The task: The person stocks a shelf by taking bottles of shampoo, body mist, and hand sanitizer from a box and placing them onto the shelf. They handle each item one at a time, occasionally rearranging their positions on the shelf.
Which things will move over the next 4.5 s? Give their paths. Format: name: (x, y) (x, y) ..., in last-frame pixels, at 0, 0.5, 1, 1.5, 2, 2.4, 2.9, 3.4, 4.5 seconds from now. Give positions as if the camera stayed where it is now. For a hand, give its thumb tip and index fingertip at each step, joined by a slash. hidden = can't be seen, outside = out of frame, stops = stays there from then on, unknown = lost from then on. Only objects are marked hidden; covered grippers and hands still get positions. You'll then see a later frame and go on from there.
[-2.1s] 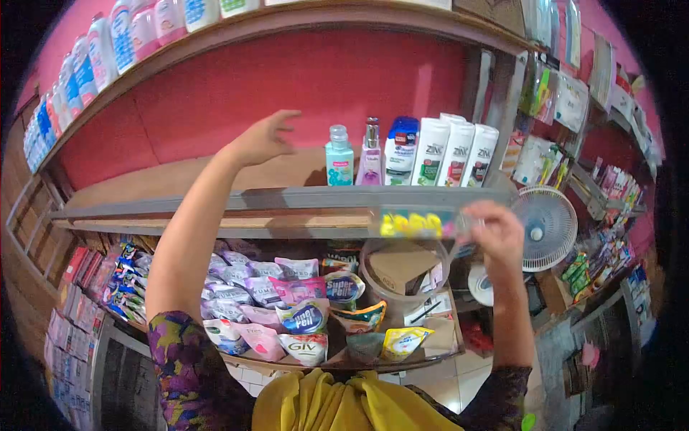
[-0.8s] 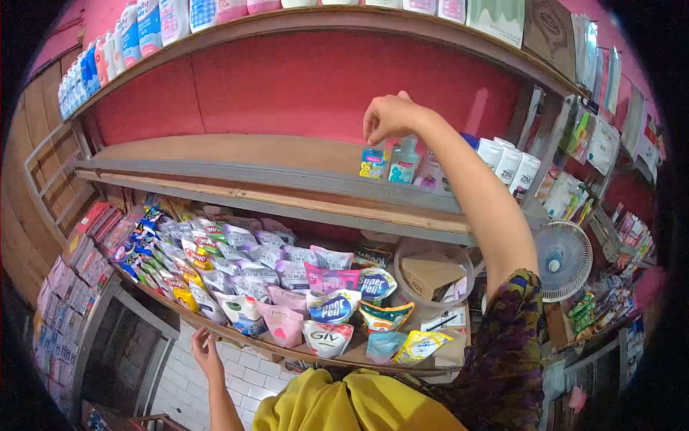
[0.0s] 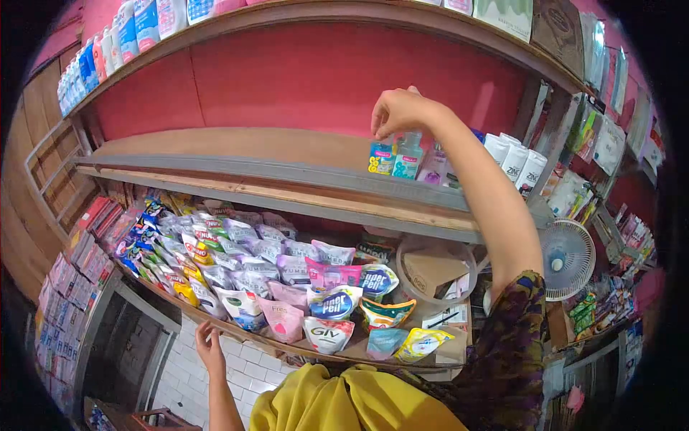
clear sanitizer bottle with red label: hidden hidden hidden hidden hidden hidden (115, 430) (115, 430) outside
left hand: (214, 331)/(209, 323) (215, 339)/(209, 331) (203, 344)/(199, 336) (112, 376)/(108, 369) (102, 419)/(98, 417) (98, 424)/(97, 427) outside unknown
right hand: (383, 141)/(380, 133) (381, 141)/(376, 130) (347, 104)/(344, 88) (107, 318)/(99, 305) (77, 352)/(74, 351) (69, 386)/(69, 388) (101, 428)/(97, 426) unknown

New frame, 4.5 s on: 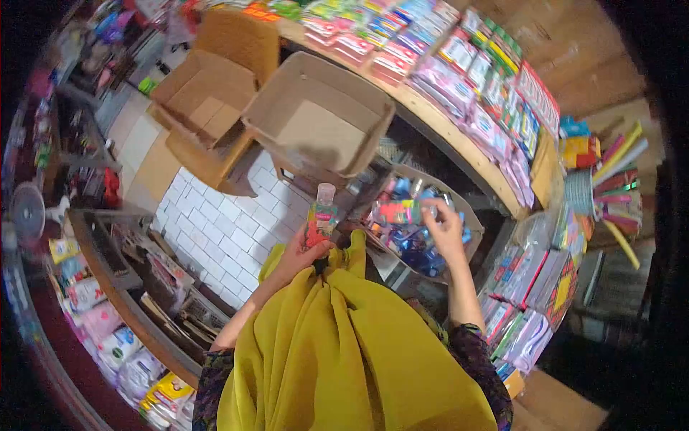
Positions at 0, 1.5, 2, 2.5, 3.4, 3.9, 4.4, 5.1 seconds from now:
clear sanitizer bottle with red label: (402, 212) (45, 238) (22, 261) hidden hidden hidden hidden hidden
clear sanitizer bottle with red label: (321, 219) (82, 288) (74, 308) (78, 318) (90, 314) (89, 315) (89, 315) (44, 324)
left hand: (326, 242)/(324, 225) (59, 292)/(62, 287) (51, 305)/(54, 309) (50, 305)/(54, 315) (57, 302)/(64, 313) (57, 303)/(64, 314) (55, 301)/(62, 311) (28, 308)/(33, 321)
right hand: (423, 211)/(423, 204) (30, 225)/(32, 227) unknown

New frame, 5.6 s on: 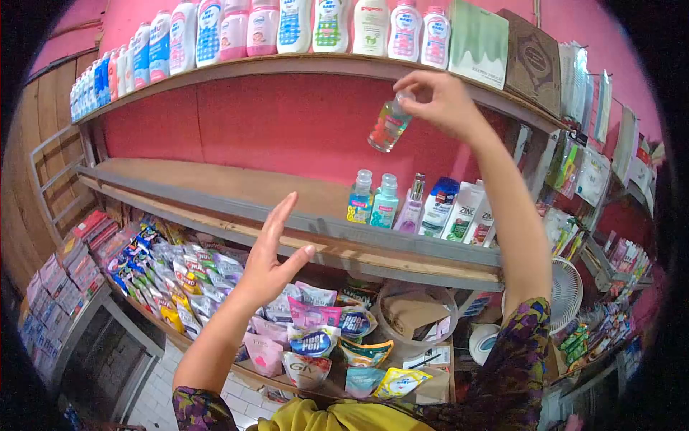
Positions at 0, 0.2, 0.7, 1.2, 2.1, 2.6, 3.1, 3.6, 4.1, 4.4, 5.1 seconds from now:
clear sanitizer bottle with red label: (391, 123) (387, 152) (355, 181) (352, 181) hidden hidden hidden hidden hidden hidden hidden
left hand: (310, 250)/(293, 198) (323, 268)/(312, 216) (305, 293)/(300, 253) (299, 298)/(295, 262) (244, 382)/(236, 365) outside/(137, 423) unknown
right hand: (406, 103)/(402, 91) (392, 134)/(390, 124) (367, 170)/(363, 165) (366, 169)/(361, 163) (250, 216)/(248, 201) (143, 389)/(136, 381) (82, 348)/(83, 352) unknown

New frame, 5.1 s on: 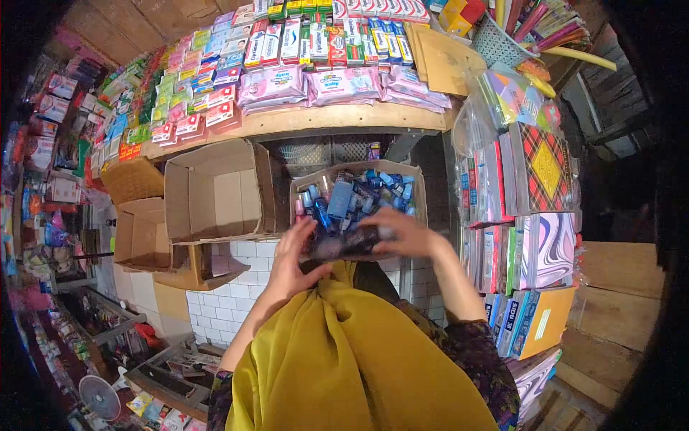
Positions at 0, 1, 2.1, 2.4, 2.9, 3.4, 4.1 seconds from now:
black spray can with silver cap: (347, 244) (262, 292) (165, 399) (156, 422) outside hidden hidden
light blue bottle with black cap: (340, 197) (344, 198) (135, 374) (122, 387) (120, 430) hidden outside
left hand: (326, 260)/(315, 226) (264, 317)/(258, 304) (163, 416)/(162, 403) outside/(152, 425) outside unknown
right hand: (377, 250)/(363, 224) (339, 188)/(356, 166) (131, 380)/(115, 359) (120, 391)/(104, 380) outside unknown

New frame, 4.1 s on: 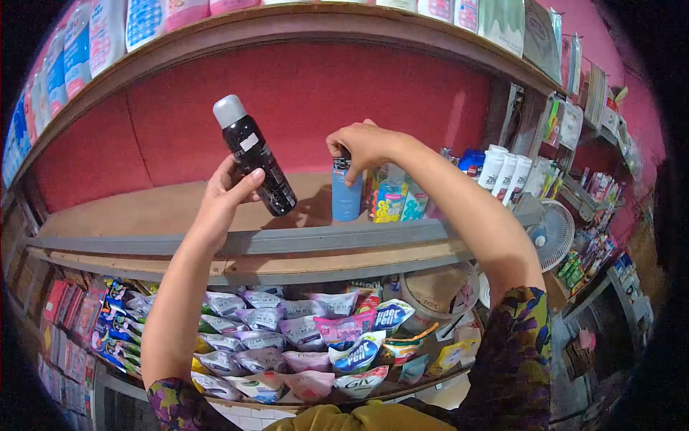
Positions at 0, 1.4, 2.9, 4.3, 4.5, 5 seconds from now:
black spray can with silver cap: (255, 157) (341, 164) (350, 160) hidden hidden hidden
left hand: (262, 169)/(258, 158) (339, 185)/(340, 168) (329, 209)/(336, 171) outside outside outside
right hand: (352, 185)/(342, 154) (359, 151)/(352, 129) (352, 141)/(341, 120) unknown

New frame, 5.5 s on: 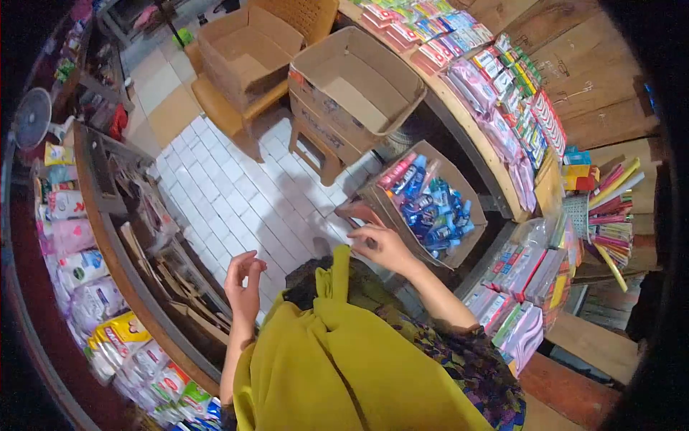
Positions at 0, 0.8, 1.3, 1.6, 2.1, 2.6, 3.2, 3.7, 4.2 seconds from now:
dark blue square perfume bottle: hidden (420, 225) (420, 225) (416, 220) (416, 241) (359, 257) (289, 266) (158, 253) (78, 209)
slim blue body mist bottle: hidden (417, 204) (417, 204) (417, 204) (417, 204) (419, 204) (436, 177) (138, 241) (42, 205)
left hand: (256, 262)/(254, 254) (342, 276)/(338, 268) (376, 264)/(372, 256) (385, 257)/(382, 250) (433, 255)/(421, 234) (387, 261)/(371, 248) (296, 279)/(287, 258) (140, 277)/(141, 248) (68, 222)/(67, 216)
right hand: (356, 250)/(353, 238) (447, 210)/(449, 203) (434, 216)/(439, 203) (426, 228)/(428, 209) (448, 238)/(439, 216) (433, 201)/(432, 191) (448, 168)/(447, 158) (133, 208)/(115, 190) (37, 190)/(30, 191)

